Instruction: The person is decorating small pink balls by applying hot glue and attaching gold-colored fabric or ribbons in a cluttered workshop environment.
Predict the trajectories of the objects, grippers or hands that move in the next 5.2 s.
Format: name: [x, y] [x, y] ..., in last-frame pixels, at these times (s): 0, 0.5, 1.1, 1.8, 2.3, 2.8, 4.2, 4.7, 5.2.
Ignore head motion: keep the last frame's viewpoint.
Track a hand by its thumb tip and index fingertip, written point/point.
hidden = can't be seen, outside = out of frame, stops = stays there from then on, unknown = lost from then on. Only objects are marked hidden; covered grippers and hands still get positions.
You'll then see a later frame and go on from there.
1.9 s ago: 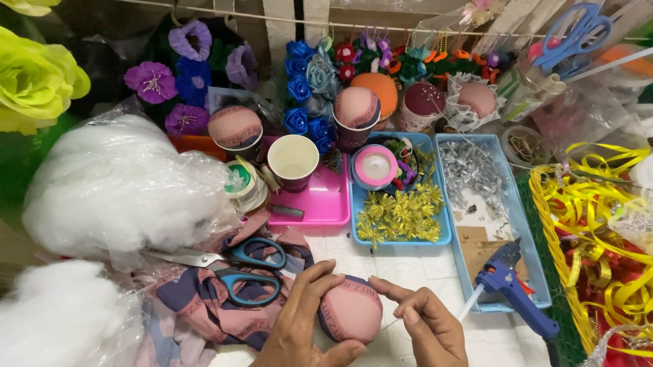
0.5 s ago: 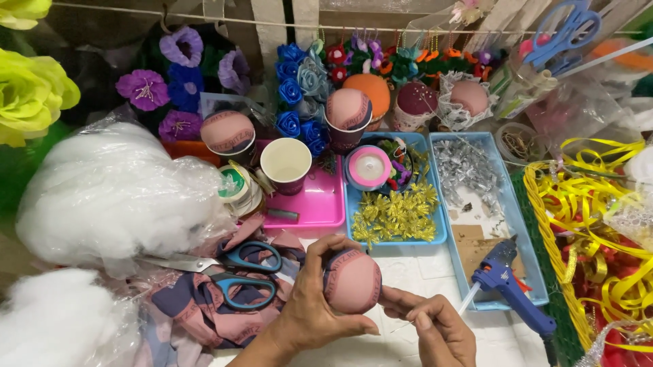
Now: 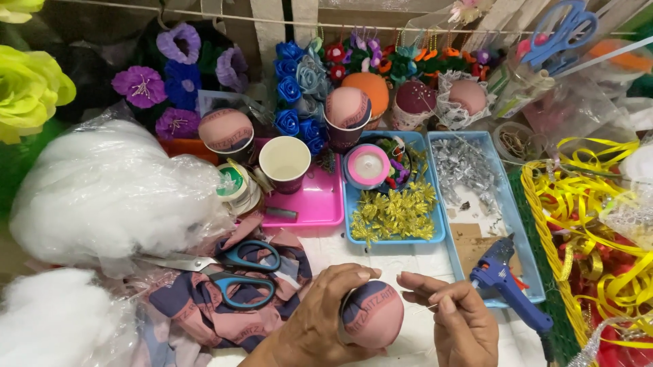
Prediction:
pink fabric ball in a paper cup: [371, 315] [355, 284] [364, 281] [361, 269] [357, 284] [352, 292] [361, 282] stops
sewing needle with thread: [433, 306] [412, 301] hidden hidden hidden hidden hidden hidden hidden
left hand: [388, 350]/[366, 277] [374, 330]/[354, 240] [359, 305]/[368, 260] [360, 287]/[367, 255] [375, 330]/[344, 240] [372, 321]/[350, 251] [374, 341]/[350, 248] [378, 307]/[361, 255] [367, 307]/[348, 247]
right hand: [444, 300]/[431, 304] [427, 290]/[414, 297] [457, 77]/[458, 85] [432, 82]/[430, 90] [423, 130]/[423, 108] [351, 329]/[333, 263] [393, 304]/[387, 260] [384, 310]/[387, 260] [377, 306]/[375, 266]

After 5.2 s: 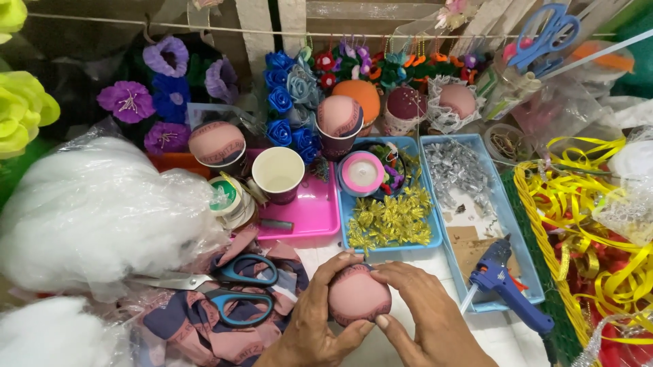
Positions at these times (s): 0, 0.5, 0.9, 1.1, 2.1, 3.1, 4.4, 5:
pink fabric ball in a paper cup: [359, 296] [358, 298] [358, 297] [358, 298] [360, 296] [360, 301] [359, 305] [370, 325]
left hand: [369, 319]/[347, 259] [366, 320]/[358, 271] [364, 320]/[352, 263] [369, 322]/[355, 263] [361, 326]/[350, 268] [378, 335]/[360, 265] [368, 352]/[356, 265] [377, 355]/[360, 294]
right hand: [379, 317]/[375, 276] [375, 321]/[373, 268] [371, 320]/[372, 274] [372, 322]/[375, 273] [373, 324]/[371, 266] [382, 334]/[383, 275] [372, 340]/[366, 275] [400, 359]/[382, 289]

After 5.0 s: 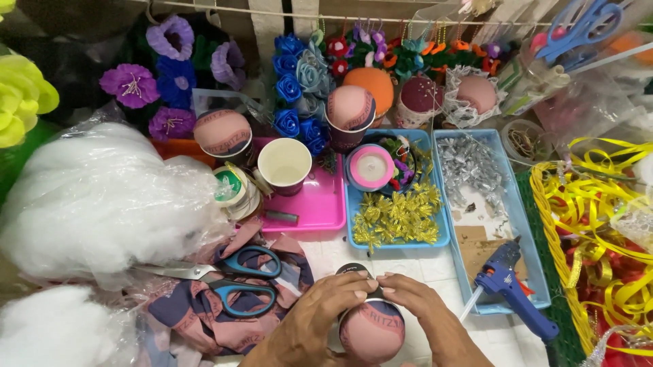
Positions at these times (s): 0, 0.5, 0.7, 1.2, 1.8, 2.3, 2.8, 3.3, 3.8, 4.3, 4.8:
pink fabric ball in a paper cup: [371, 328] [366, 317] [368, 309] [366, 300] [371, 294] [391, 289] [377, 295] [374, 300] stops
blue hot glue gun: [505, 281] [505, 281] [505, 281] [505, 281] [505, 283] [514, 284] [540, 329] [478, 347] [473, 336] [462, 328] [466, 330]
left hand: [378, 358]/[363, 298] [375, 354]/[361, 282] [374, 356]/[362, 274] [365, 336]/[362, 265] [370, 323]/[364, 258] [412, 302]/[418, 266] [379, 319]/[398, 270] [375, 319]/[387, 275] [389, 305]/[390, 293] [393, 306]/[390, 298] [376, 308]/[388, 299]
right hand: [400, 365]/[385, 291] [385, 356]/[370, 284] [377, 342]/[370, 273] [373, 326]/[367, 269] [517, 318]/[529, 288] [528, 315]/[536, 279] [574, 364]/[551, 341] [509, 362]/[483, 345] [505, 362]/[492, 328] [491, 352]/[471, 338] [497, 349]/[487, 324]

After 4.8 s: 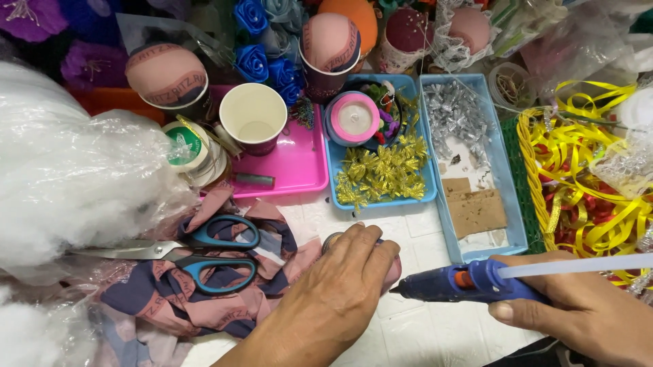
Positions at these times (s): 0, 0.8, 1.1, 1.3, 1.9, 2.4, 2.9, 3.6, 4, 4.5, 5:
blue hot glue gun: [459, 282] [457, 285] [467, 279] [520, 273] [517, 242] [493, 234] [491, 233] [530, 272] [477, 328] [455, 323] [449, 313]
left hand: [375, 273]/[387, 262] [399, 271]/[390, 263] [387, 276]/[389, 259] [379, 300]/[393, 245] [372, 275]/[401, 238] [394, 312]/[399, 243] [363, 294]/[375, 240] [363, 288]/[374, 252] [372, 294]/[378, 259] [362, 294]/[379, 266] [371, 281]/[380, 272]
right hand: [493, 299]/[478, 274] [475, 309]/[495, 312] [492, 310]/[506, 309] [550, 308]/[548, 290] [523, 273]/[534, 249] [512, 259]/[527, 227] [502, 267]/[516, 237] [519, 302]/[522, 276] [482, 352]/[466, 328] [472, 355]/[459, 329] [463, 339]/[487, 336]

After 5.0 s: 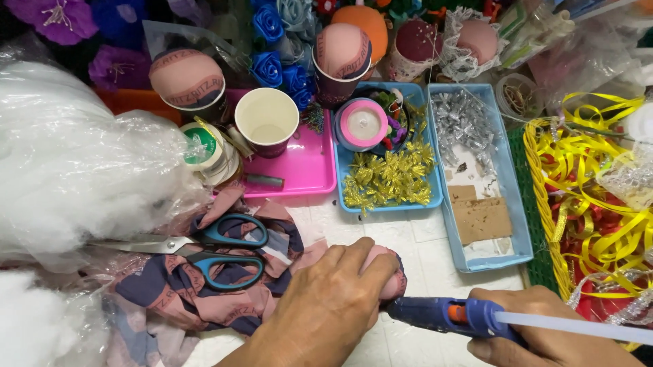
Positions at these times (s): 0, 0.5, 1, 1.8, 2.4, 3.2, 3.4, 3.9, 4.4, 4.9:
pink fabric ball in a paper cup: [382, 275] [380, 271] [381, 269] [382, 271] [378, 276] [380, 288] [378, 288] [382, 293] [386, 294] [390, 295]
blue hot glue gun: [452, 315] [458, 312] [464, 306] [527, 253] [503, 243] [486, 333] [478, 336] [459, 326] [455, 315] [462, 321]
left hand: [376, 280]/[385, 272] [382, 275]/[382, 268] [382, 275]/[385, 264] [376, 302]/[403, 260] [375, 313]/[389, 264] [379, 313]/[386, 282] [373, 307]/[384, 281] [374, 299]/[382, 300] [389, 294]/[386, 297] [383, 298]/[388, 301]
right hand: [466, 342]/[490, 340] [478, 345]/[487, 330] [487, 336]/[496, 325] [529, 279]/[543, 263] [508, 266]/[521, 251] [489, 361]/[478, 335] [489, 363]/[475, 339] [480, 351]/[480, 342] [478, 346]/[499, 345] [488, 353]/[506, 338]

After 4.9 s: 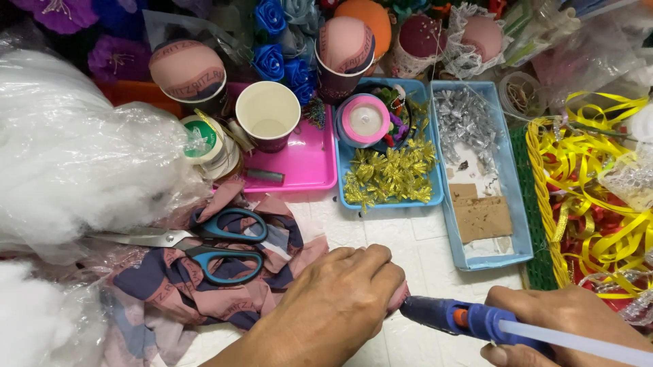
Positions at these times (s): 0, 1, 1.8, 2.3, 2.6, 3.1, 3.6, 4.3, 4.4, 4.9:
pink fabric ball in a paper cup: [389, 291] [392, 293] [386, 284] [378, 288] [385, 265] [384, 252] [416, 248] [413, 252] [415, 251] hidden
blue hot glue gun: [461, 318] [513, 247] [530, 238] [530, 238] [530, 238] [530, 238] [530, 238] [512, 235] [519, 240] [547, 288]
left hand: [382, 293]/[387, 297] [383, 311]/[396, 285] [391, 315]/[393, 244] [352, 338]/[370, 230] [349, 283]/[379, 228] [340, 270]/[381, 207] [399, 262]/[405, 252] [420, 282]/[405, 233] [422, 284]/[410, 234] [414, 258]/[408, 232]
right hand: [486, 351]/[505, 336] [513, 266]/[527, 256] [445, 298]/[423, 269] [416, 290]/[393, 260] [420, 278]/[406, 248] [412, 271]/[411, 243] [480, 262]/[483, 238] [504, 261]/[516, 233] [511, 270]/[522, 239] [528, 306]/[524, 286]

